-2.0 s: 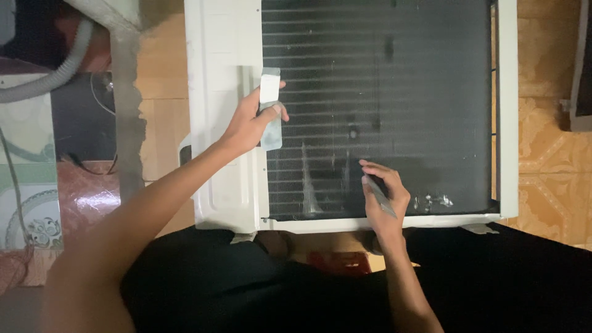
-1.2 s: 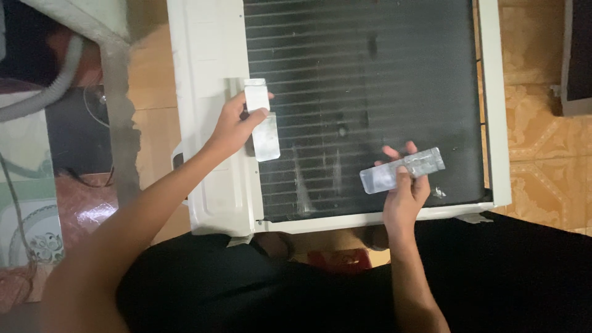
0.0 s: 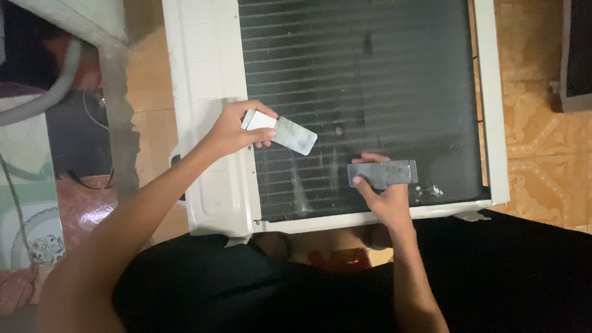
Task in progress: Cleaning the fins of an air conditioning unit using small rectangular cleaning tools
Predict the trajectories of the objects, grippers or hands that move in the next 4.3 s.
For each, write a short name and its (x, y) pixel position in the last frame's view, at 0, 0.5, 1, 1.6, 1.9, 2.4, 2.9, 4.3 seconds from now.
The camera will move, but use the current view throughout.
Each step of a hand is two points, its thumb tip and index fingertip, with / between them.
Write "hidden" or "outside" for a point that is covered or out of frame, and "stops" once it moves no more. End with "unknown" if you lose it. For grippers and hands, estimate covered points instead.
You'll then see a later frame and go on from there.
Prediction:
bent metal bracket: (279, 130) (287, 137) (291, 143) (283, 156) (277, 162) (277, 171) (276, 170) (275, 165)
flat gray metal strip: (382, 174) (389, 173) (344, 181) (347, 179) (343, 188) (334, 192) (332, 193) (330, 195)
left hand: (273, 136)/(275, 119) (283, 149)/(284, 126) (285, 150)/(281, 101) (287, 146)/(301, 146) (287, 190)/(289, 159) (278, 217)/(285, 172) (282, 214)/(286, 170) (282, 199)/(286, 163)
right hand: (353, 180)/(360, 160) (365, 171)/(368, 153) (321, 185)/(319, 168) (328, 182)/(329, 163) (323, 191)/(322, 180) (317, 204)/(318, 190) (315, 209)/(315, 194) (313, 205)/(311, 193)

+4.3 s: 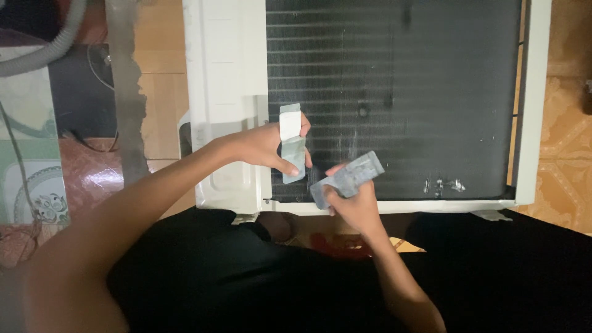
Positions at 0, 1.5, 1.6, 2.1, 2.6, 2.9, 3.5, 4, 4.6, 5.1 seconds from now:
bent metal bracket: (292, 142) (292, 139) (292, 139) (285, 120) stops
flat gray metal strip: (348, 179) (351, 178) (351, 177) (343, 177) (346, 175) (344, 174) (346, 169) (352, 167) (349, 165) (346, 170)
left hand: (298, 180)/(305, 141) (302, 175)/(306, 137) (303, 174)/(306, 136) (298, 145)/(294, 108) stops
right hand: (328, 188)/(328, 175) (331, 188)/(333, 175) (331, 187)/(335, 174) (324, 187)/(327, 175) (324, 186)/(329, 174) (324, 184)/(328, 170) (324, 174)/(327, 163) (329, 170)/(334, 160) (326, 170)/(331, 156) (325, 177)/(329, 167)

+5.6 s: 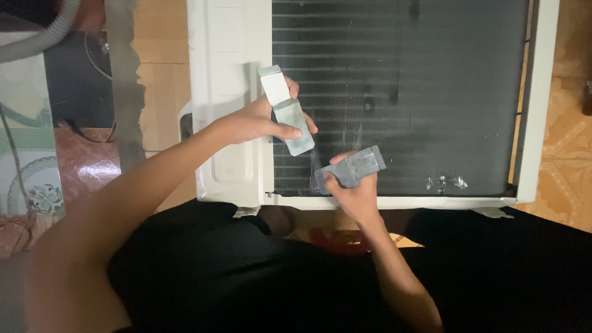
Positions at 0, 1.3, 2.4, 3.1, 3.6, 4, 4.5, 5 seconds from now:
right hand: (328, 176)/(335, 166) (329, 187)/(332, 172) (333, 185)/(335, 171) (330, 185)/(331, 172) (327, 188)/(332, 172) (328, 183)/(332, 171) (332, 180)/(338, 168) (332, 177)/(338, 168)

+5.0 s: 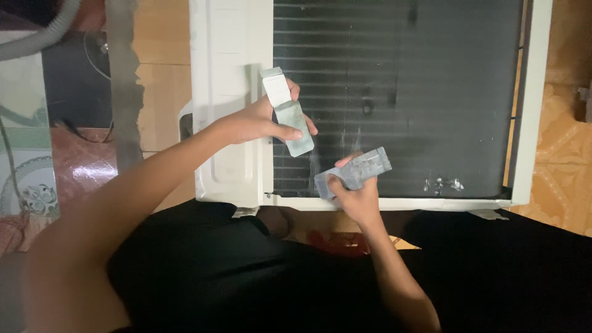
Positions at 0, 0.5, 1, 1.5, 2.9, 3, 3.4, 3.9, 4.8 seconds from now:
right hand: (332, 179)/(337, 170) (328, 178)/(334, 169) (330, 176)/(335, 169) (330, 172)/(336, 167) (326, 169)/(332, 164) (325, 168)/(332, 163) (328, 164)/(333, 160) (331, 164)/(338, 161) (327, 175)/(338, 173)

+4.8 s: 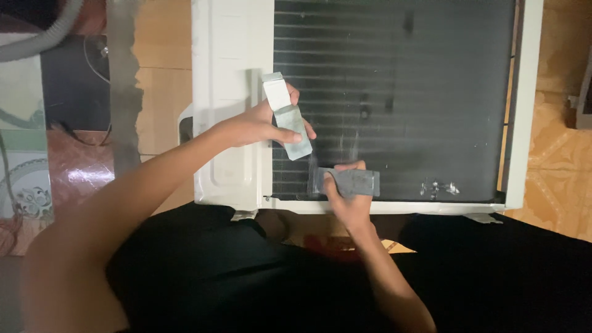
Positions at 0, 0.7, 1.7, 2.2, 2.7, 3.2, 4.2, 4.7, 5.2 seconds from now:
bent metal bracket: (287, 116) (288, 115) (287, 114) (285, 114) (289, 106) (288, 117) (295, 106) stops
flat gray metal strip: (347, 182) (347, 187) (349, 190) (352, 185) (405, 159) (417, 149) (380, 50) (352, 65) (346, 69)
left hand: (302, 139)/(298, 105) (303, 137)/(298, 104) (303, 137)/(298, 104) (302, 137)/(297, 103) (309, 122)/(315, 98) (312, 135)/(298, 104) (315, 128)/(299, 91) (315, 126)/(301, 89) (317, 124)/(302, 87)
right hand: (327, 177)/(337, 175) (333, 182)/(332, 177) (336, 183)/(334, 180) (336, 180)/(337, 176) (393, 147)/(388, 134) (405, 135)/(395, 130) (344, 61)/(365, 50) (328, 105)/(320, 53) (325, 106)/(316, 35)

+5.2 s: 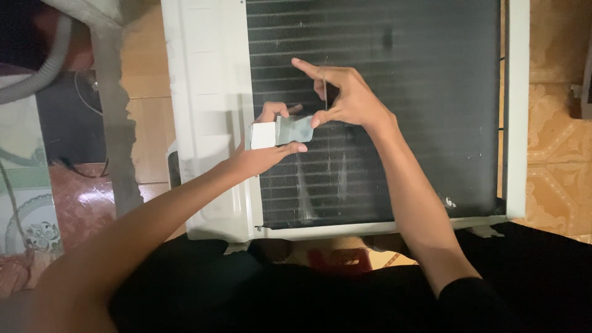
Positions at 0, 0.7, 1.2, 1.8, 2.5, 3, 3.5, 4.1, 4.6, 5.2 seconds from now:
bent metal bracket: (281, 132) (281, 130) (280, 129) (278, 129) (237, 77) outside outside stops
flat gray metal strip: (327, 95) (337, 83) (363, 67) (429, 48) (421, 43) outside outside outside outside (332, 6)
left hand: (305, 149)/(286, 115) (304, 149)/(285, 114) (302, 148)/(283, 113) (299, 143)/(282, 113) (258, 80)/(237, 51) outside (280, 1)/outside (275, 1)/outside stops
right hand: (310, 133)/(294, 66) (312, 114)/(304, 65) (330, 90)/(327, 47) (405, 48)/(410, 28) (397, 44)/(399, 28) outside outside outside outside (303, 29)/outside

